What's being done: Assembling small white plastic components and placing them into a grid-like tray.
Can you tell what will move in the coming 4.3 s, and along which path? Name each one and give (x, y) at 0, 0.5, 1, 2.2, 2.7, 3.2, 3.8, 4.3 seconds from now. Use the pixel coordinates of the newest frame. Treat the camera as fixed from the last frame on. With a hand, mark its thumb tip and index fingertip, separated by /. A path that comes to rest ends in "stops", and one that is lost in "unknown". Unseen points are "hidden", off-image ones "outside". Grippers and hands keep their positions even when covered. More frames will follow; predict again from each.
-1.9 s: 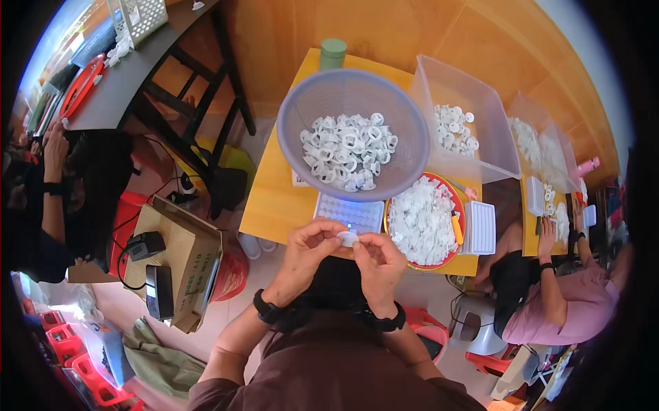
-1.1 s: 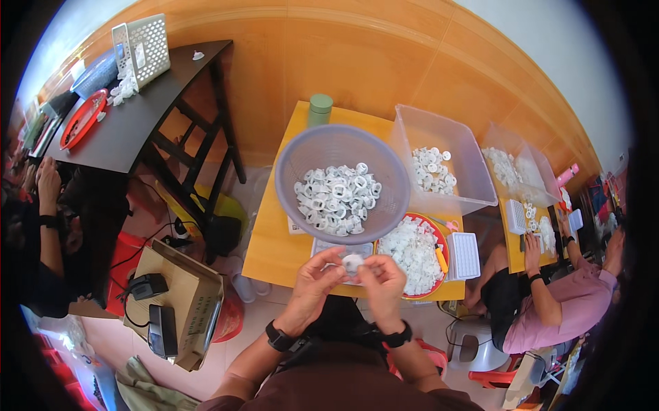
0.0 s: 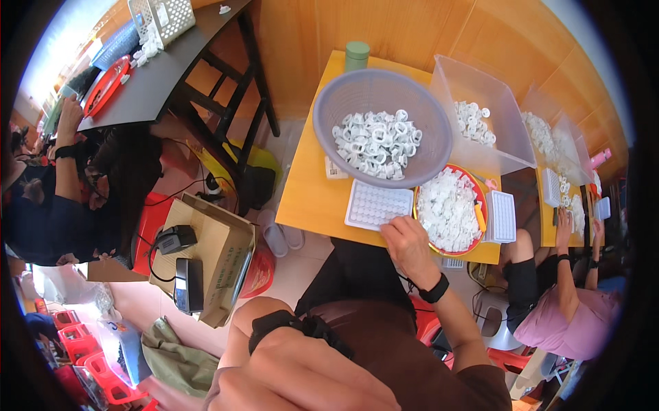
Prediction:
empty translucent grid tray: (379, 207) (388, 202) (527, 205) (501, 214) stops
left hand: outside outside outside (318, 246)/(330, 239) (323, 243)/(333, 234) (311, 243)/(320, 233) (317, 241)/(325, 234) (321, 244)/(329, 236)
right hand: (390, 233)/(388, 228) (408, 225)/(408, 220) (529, 229)/(531, 226) (497, 220)/(505, 212) (495, 222)/(504, 211) (476, 189)/(478, 180) (418, 148)/(411, 141) (408, 158)/(403, 156)

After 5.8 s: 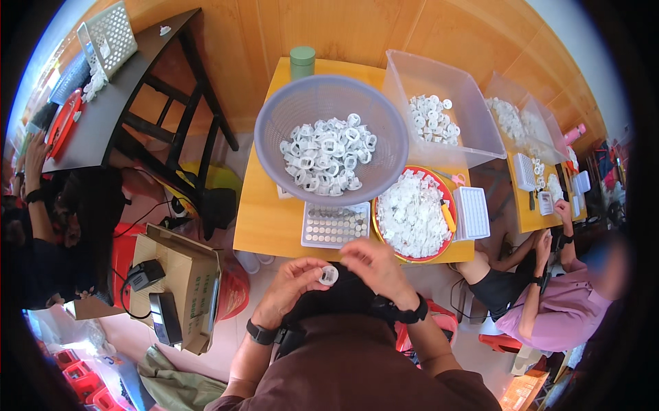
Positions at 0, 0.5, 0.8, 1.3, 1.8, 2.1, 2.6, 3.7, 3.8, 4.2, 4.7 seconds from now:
round white LED base: (327, 274) (321, 271) (320, 263) (326, 258) (330, 259) (332, 259) (323, 256) (330, 259) stops
left hand: (320, 271)/(327, 266) (310, 264)/(319, 260) (308, 257)/(319, 253) (315, 253)/(324, 246) (320, 257)/(327, 249) (323, 257)/(329, 249) (310, 252)/(319, 246) (320, 257)/(327, 249) (320, 257)/(328, 250) (324, 256)/(329, 248) (328, 257)/(335, 251)
right hand: (347, 260)/(345, 253) (368, 216)/(369, 211) (368, 215)/(370, 212) (337, 260)/(338, 254) (340, 262)/(340, 256) (343, 261)/(340, 255) (373, 222)/(372, 214) (341, 261)/(340, 254) stops

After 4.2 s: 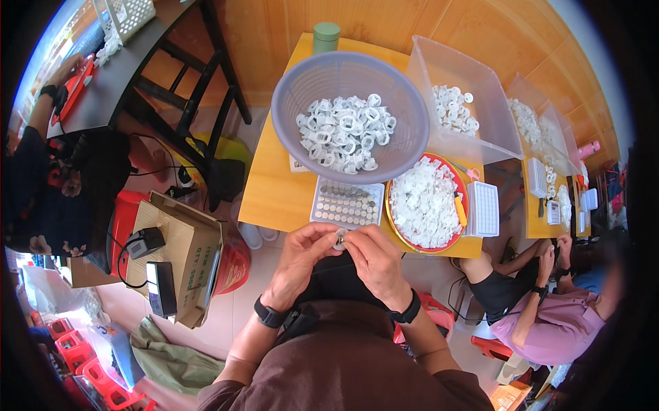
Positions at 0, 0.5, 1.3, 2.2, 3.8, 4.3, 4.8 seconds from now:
round white LED base: (341, 239) (343, 241) (352, 250) hidden (347, 249) (348, 246) (353, 245)
small white battery cover: hidden hidden hidden (428, 200) (348, 249) hidden hidden
left hand: (333, 236)/(338, 228) (337, 237)/(344, 231) (343, 246)/(350, 240) unknown
right hand: (350, 243)/(351, 236) (353, 241)/(354, 237) (394, 220)/(395, 215) (431, 201)/(430, 198) (357, 247)/(357, 243) stops

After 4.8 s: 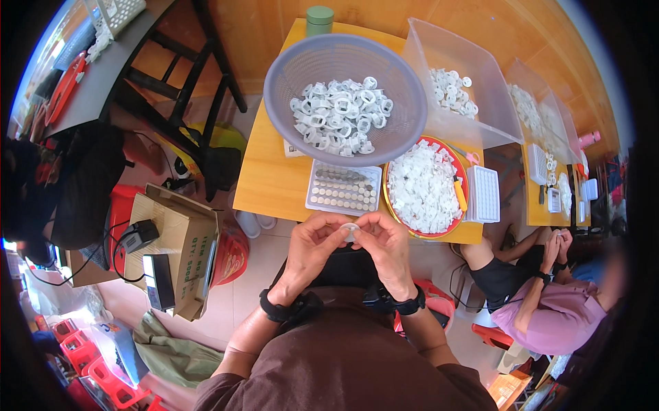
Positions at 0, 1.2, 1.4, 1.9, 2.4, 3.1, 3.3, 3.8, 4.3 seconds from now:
left hand: (346, 231)/(349, 224) (343, 231)/(342, 215) (342, 234)/(344, 215) (343, 236)/(348, 215) (342, 228)/(348, 209) (342, 231)/(346, 214) (337, 230)/(344, 209) (339, 229)/(345, 213) (338, 227)/(339, 215)

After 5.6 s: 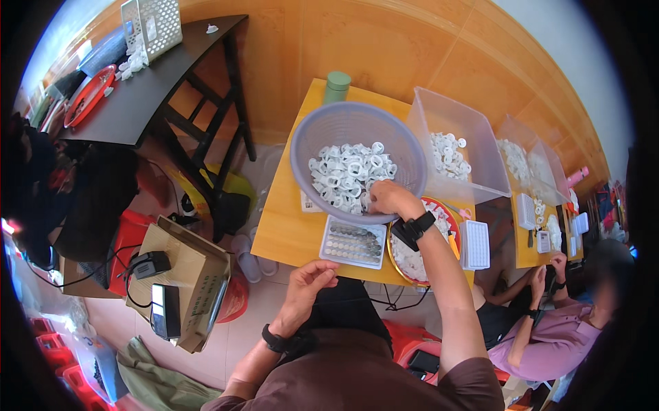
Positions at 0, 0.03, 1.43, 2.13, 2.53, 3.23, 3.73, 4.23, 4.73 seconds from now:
round white LED base: hidden hidden (352, 245) (350, 276) (357, 271) (348, 274) (342, 279) stops
left hand: (330, 272)/(334, 265) (330, 272)/(335, 266) (334, 251)/(333, 241) (349, 275)/(347, 270) (351, 275)/(353, 262) (345, 274)/(347, 264) (331, 272)/(342, 267) stops
right hand: (371, 206)/(373, 198) (370, 209)/(373, 200) (354, 227)/(353, 235) (355, 279)/(353, 274) (363, 274)/(362, 267) (353, 278)/(354, 272) (372, 261)/(373, 256) (374, 244)/(377, 241) (369, 260)/(370, 257)

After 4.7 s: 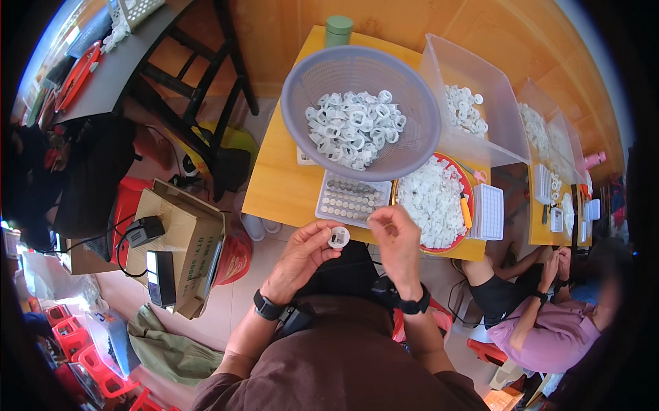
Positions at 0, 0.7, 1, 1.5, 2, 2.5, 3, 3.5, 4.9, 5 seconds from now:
round white LED base: (339, 237) (344, 238) (345, 237) (345, 238) (343, 238) (344, 238) (348, 240) (349, 240) (352, 248) (352, 248)
left hand: (326, 231)/(339, 224) (336, 235)/(343, 226) (333, 230)/(343, 224) (333, 232)/(344, 225) (331, 232)/(341, 225) (331, 231)/(341, 226) (338, 235)/(347, 228) (339, 237)/(347, 229) (347, 242)/(352, 237) (348, 243)/(353, 238)
right hand: (372, 222)/(374, 219) (352, 242)/(352, 237) (354, 246)/(351, 235) (357, 249)/(352, 238) (395, 211)/(393, 203) (391, 212)/(391, 207) (359, 241)/(362, 237) (359, 243)/(363, 239) stops

